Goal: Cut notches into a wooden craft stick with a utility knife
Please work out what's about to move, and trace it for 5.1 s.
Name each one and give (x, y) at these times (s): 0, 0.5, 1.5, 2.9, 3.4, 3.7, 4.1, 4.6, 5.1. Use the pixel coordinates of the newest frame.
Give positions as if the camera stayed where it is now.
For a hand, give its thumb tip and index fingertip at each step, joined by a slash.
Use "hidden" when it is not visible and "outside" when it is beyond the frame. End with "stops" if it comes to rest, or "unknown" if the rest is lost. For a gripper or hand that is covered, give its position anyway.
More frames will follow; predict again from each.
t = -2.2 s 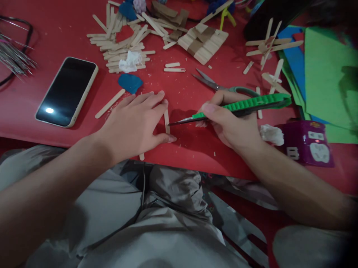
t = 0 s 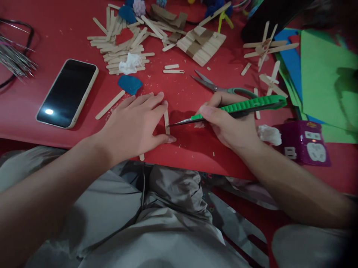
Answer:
green utility knife: (234, 109) (235, 109) (235, 109) hidden hidden (235, 108) (235, 108) (243, 104) (243, 125)
left hand: (166, 135)/(166, 110) (167, 135)/(167, 108) (164, 135)/(164, 107) (165, 134)/(166, 106) (166, 134)/(165, 106) (166, 135)/(166, 107) (165, 134)/(166, 106) (170, 135)/(164, 110) (176, 129)/(165, 108)

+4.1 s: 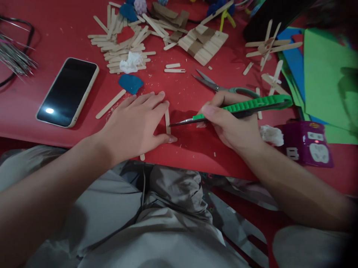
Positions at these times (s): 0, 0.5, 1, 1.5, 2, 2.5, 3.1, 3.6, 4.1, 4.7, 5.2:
green utility knife: (238, 108) (246, 104) (245, 125) (240, 126) (241, 129) (235, 135) (229, 145) (232, 147) (240, 146) (235, 146) (235, 146)
left hand: (166, 134)/(167, 105) (171, 135)/(165, 110) (177, 129)/(166, 107) (174, 130)/(159, 109) (174, 129)/(160, 110) (173, 129)/(160, 109) (173, 128)/(164, 110) (175, 128)/(164, 110) (175, 128)/(163, 109) (174, 131)/(166, 111) (172, 129)/(161, 110)
right hand: (196, 106)/(206, 120) (208, 95)/(206, 106) (195, 113)/(193, 114) (192, 118)/(189, 118) (192, 119)/(190, 122) (192, 122)/(184, 126) (189, 130)/(182, 135) (190, 132)/(184, 137) stops

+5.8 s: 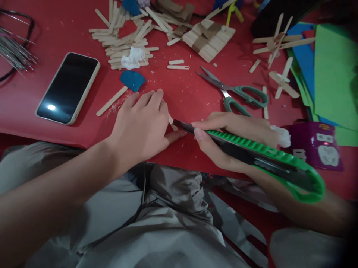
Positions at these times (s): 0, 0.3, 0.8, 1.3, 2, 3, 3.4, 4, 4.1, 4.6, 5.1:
green utility knife: (246, 150) (246, 148) (241, 150) (234, 154) (229, 159) (234, 156) (235, 155) (250, 130) (251, 130) (303, 101) (312, 84)
wooden craft stick: (171, 121) (171, 121) (171, 122) (172, 125) (172, 125) (173, 126) (173, 126) (171, 122) (171, 120) (177, 116) (186, 109)
left hand: (175, 127)/(165, 106) (175, 129)/(162, 107) (175, 128)/(168, 107) (173, 129)/(162, 107) (172, 128)/(164, 106) (173, 129)/(165, 111) (169, 129)/(159, 111) (174, 132)/(164, 105) (174, 132)/(167, 104) (175, 129)/(196, 98) (188, 134)/(194, 85)
right hand: (191, 132)/(190, 136) (194, 128)/(190, 132) (192, 131)/(186, 134) (191, 132)/(184, 140) (191, 135)/(186, 143) (190, 137)/(188, 145) (193, 132)/(184, 141) (199, 115)/(197, 116) (200, 114)/(197, 116) (241, 85)/(229, 89) (357, 23)/(246, 99)

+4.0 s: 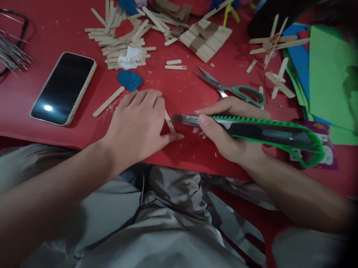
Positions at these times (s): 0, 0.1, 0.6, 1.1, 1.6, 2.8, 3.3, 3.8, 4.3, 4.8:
green utility knife: (247, 130) (248, 129) (298, 100) (307, 83) (270, 97) (268, 97) (275, 91) (271, 95) (271, 96) (278, 94)
wooden craft stick: (169, 122) (169, 121) (175, 116) (183, 109) (183, 102) (182, 98) (176, 95) (168, 102) (170, 96) (172, 99)
left hand: (171, 132)/(162, 105) (172, 133)/(164, 104) (173, 129)/(193, 98) (186, 134)/(191, 85) (186, 129)/(189, 79) (185, 126)/(187, 74) (170, 120)/(183, 69) (159, 116)/(190, 77) (169, 126)/(182, 96) (176, 128)/(181, 96)
right hand: (196, 115)/(194, 116) (197, 114)/(195, 116) (237, 85)/(225, 89) (350, 23)/(243, 99) (224, 88)/(224, 92) (231, 90)/(226, 93) (229, 81)/(238, 82) (234, 83)/(232, 85) (227, 84)/(228, 85) (228, 88)/(229, 91)

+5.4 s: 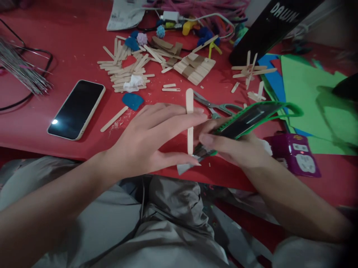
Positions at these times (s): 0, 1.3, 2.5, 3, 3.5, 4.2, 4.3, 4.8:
green utility knife: (241, 127) (267, 115) (230, 151) (235, 154) (230, 152) (238, 155) (231, 151) (229, 155)
wooden craft stick: (190, 122) (172, 132) stops
left hand: (197, 157)/(202, 119) (175, 147)/(178, 112) (174, 142)/(166, 118) stops
right hand: (192, 140)/(197, 146) (238, 95)/(213, 121) (190, 136)/(187, 140) (190, 137)/(187, 141) (189, 137)/(186, 144) (193, 135)/(190, 138) (190, 137)/(187, 140) (189, 139)/(185, 146)

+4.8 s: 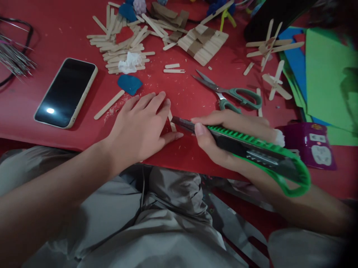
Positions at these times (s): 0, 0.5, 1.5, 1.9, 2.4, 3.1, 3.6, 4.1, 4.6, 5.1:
green utility knife: (242, 145) (248, 147) (240, 117) (232, 132) (230, 137) (229, 152) (231, 152) (230, 148) (228, 152) (235, 152)
wooden craft stick: (171, 119) (171, 119) (165, 129) (161, 134) (162, 133) stops
left hand: (175, 130)/(170, 105) (176, 130)/(170, 105) (163, 144)/(172, 119) (158, 145)/(174, 121) (156, 144)/(174, 118) (154, 143)/(165, 122) (157, 143)/(169, 120) (156, 143)/(168, 121) (155, 144)/(168, 122) (160, 144)/(169, 121)
right hand: (193, 127)/(188, 134) (198, 127)/(193, 135) (187, 114)/(187, 118) (177, 133)/(171, 125) (176, 137)/(169, 130) (174, 141)/(164, 146) (176, 142)/(168, 148) (174, 139)/(167, 141) (176, 139)/(167, 151) (179, 140)/(173, 149)

